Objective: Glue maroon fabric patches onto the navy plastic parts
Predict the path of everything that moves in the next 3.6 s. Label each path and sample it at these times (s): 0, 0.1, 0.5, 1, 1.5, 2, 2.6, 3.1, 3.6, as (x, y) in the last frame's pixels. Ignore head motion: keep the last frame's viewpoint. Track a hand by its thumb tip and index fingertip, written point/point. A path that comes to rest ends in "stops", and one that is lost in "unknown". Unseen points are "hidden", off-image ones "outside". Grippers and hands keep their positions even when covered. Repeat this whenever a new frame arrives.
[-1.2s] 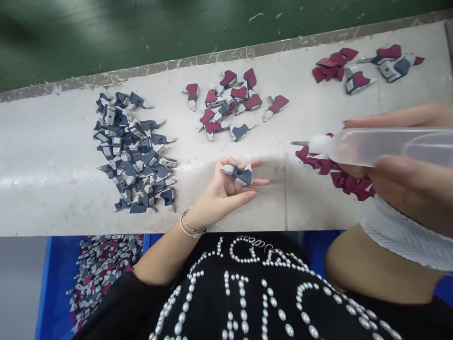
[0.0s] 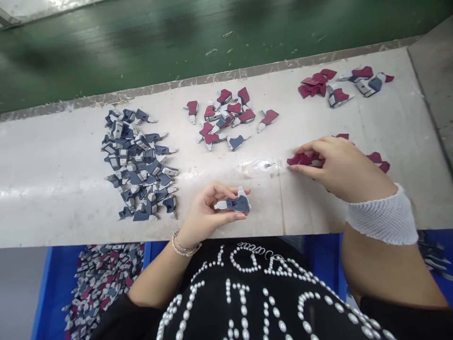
navy and grey plastic part: (237, 202) (236, 201) (242, 203) (246, 196) (256, 196) (256, 201) (258, 208) (260, 212) (260, 212)
maroon fabric patch: (299, 160) (299, 160) (294, 172) (284, 195) (261, 203) (258, 205) (261, 214) (262, 218) (262, 217)
left hand: (246, 218)/(232, 201) (246, 217)/(231, 200) (252, 219)/(237, 200) (257, 207)/(243, 197) (262, 206)/(254, 198) (268, 217)/(256, 205) (271, 227)/(258, 213) (269, 229)/(258, 218) (267, 227)/(257, 218)
right hand: (290, 162)/(293, 158) (291, 163)/(291, 161) (290, 165)/(288, 178) (291, 193)/(282, 195) (267, 200)/(268, 203) (261, 198)/(269, 199) (262, 202)/(263, 211) (269, 211)/(265, 215) (268, 208)/(266, 215)

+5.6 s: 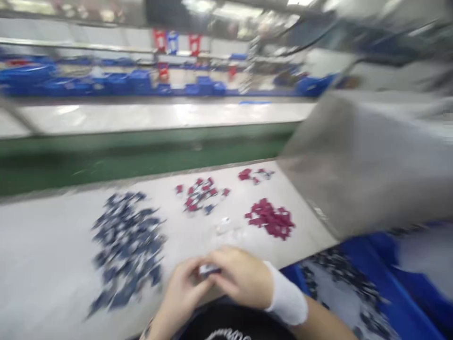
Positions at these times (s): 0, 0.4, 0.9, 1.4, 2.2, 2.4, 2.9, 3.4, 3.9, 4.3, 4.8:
clear glue squeeze bottle: (224, 228) (224, 228) (224, 228) (224, 228) (227, 220) (236, 218) (248, 208) (246, 206) (241, 207) (241, 213) (238, 223)
navy and grey plastic part: (208, 270) (217, 241) (224, 215) (230, 196) (210, 201) stops
maroon fabric patch: hidden hidden hidden (231, 194) (210, 200) stops
navy and grey plastic part: hidden hidden hidden hidden (178, 232) (194, 228) (200, 230) (210, 229) (213, 236) (212, 232) (216, 240)
right hand: (213, 279)/(201, 269) (215, 276)/(211, 257) unknown

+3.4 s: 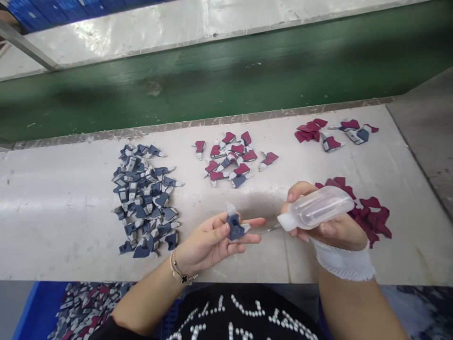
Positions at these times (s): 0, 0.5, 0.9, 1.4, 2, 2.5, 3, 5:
clear glue squeeze bottle: (317, 209) (304, 208) (301, 222) (290, 239) (281, 256) (279, 254) (278, 248) (294, 267)
navy and grey plastic part: (236, 226) (239, 228) (239, 219) (243, 234) (241, 237) (240, 236) (241, 235) (245, 241)
left hand: (231, 223)/(245, 221) (232, 215)/(242, 222) (250, 239)/(241, 215) (256, 259)/(248, 231) (256, 265)/(245, 231) (254, 261)/(244, 231) (256, 260)/(245, 230) (261, 266)/(250, 235)
right hand: (321, 225)/(290, 202) (304, 222)/(277, 206) (287, 246)/(274, 218) (258, 243)/(274, 239) (251, 249)/(266, 253) (250, 249)/(261, 251) (250, 250)/(255, 241) (262, 258)/(281, 256)

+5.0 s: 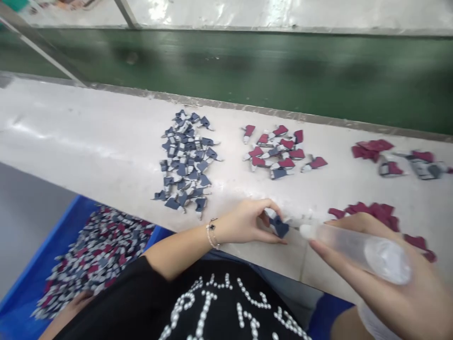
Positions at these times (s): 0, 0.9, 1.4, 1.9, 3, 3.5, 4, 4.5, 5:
clear glue squeeze bottle: (357, 249) (336, 234) (340, 240) hidden (287, 195) stops
navy and grey plastic part: (278, 225) (280, 224) (279, 222) (271, 211) (275, 225) (280, 234) (279, 227) (284, 227) (285, 227)
maroon fabric patch: hidden hidden hidden hidden hidden (345, 213) (325, 231) (310, 244) (292, 234)
left hand: (293, 250)/(284, 222) (291, 245)/(283, 222) (292, 248)/(282, 221) (285, 238)/(271, 207) (283, 241)/(272, 222) (288, 251)/(277, 232) (289, 243)/(274, 225) (291, 239)/(281, 228) (292, 239)/(285, 227)
right hand: (316, 235)/(330, 243) (298, 232)/(313, 233) (298, 232)/(314, 231) unknown

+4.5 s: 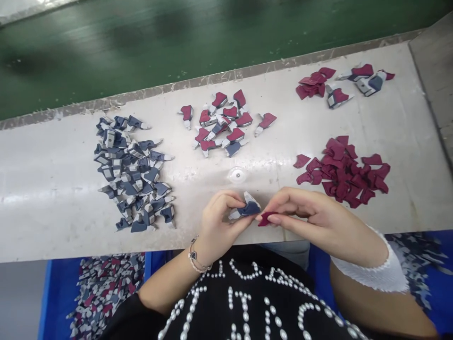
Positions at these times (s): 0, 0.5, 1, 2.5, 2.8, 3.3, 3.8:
navy and grey plastic part: (247, 207) (247, 206) (246, 208) (244, 215) (242, 210) (242, 215) (242, 223)
maroon fabric patch: (267, 219) (253, 213) (250, 211) (244, 222) (241, 216) hidden hidden
left hand: (256, 216)/(243, 209) (258, 214)/(246, 207) (261, 221)/(246, 210) (254, 230)/(240, 221) (249, 224)/(243, 205) (250, 231)/(246, 216) (246, 235)/(244, 220)
right hand: (267, 218)/(261, 215) (256, 213)/(262, 216) (253, 206)/(264, 215) (252, 218)/(243, 215) (255, 218)/(242, 214) (261, 222)/(241, 217) (259, 227)/(249, 234)

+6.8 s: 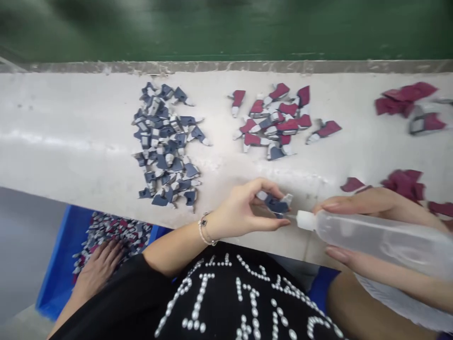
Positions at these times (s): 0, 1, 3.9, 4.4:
clear glue squeeze bottle: (379, 240) (372, 250) hidden hidden
navy and grey plastic part: (277, 203) (279, 213) (277, 213) (275, 209)
left hand: (291, 228)/(280, 197) (296, 243)/(283, 207) (293, 236)/(281, 208) (291, 231)/(277, 204)
right hand: (324, 236)/(330, 212) (309, 235)/(328, 225) unknown

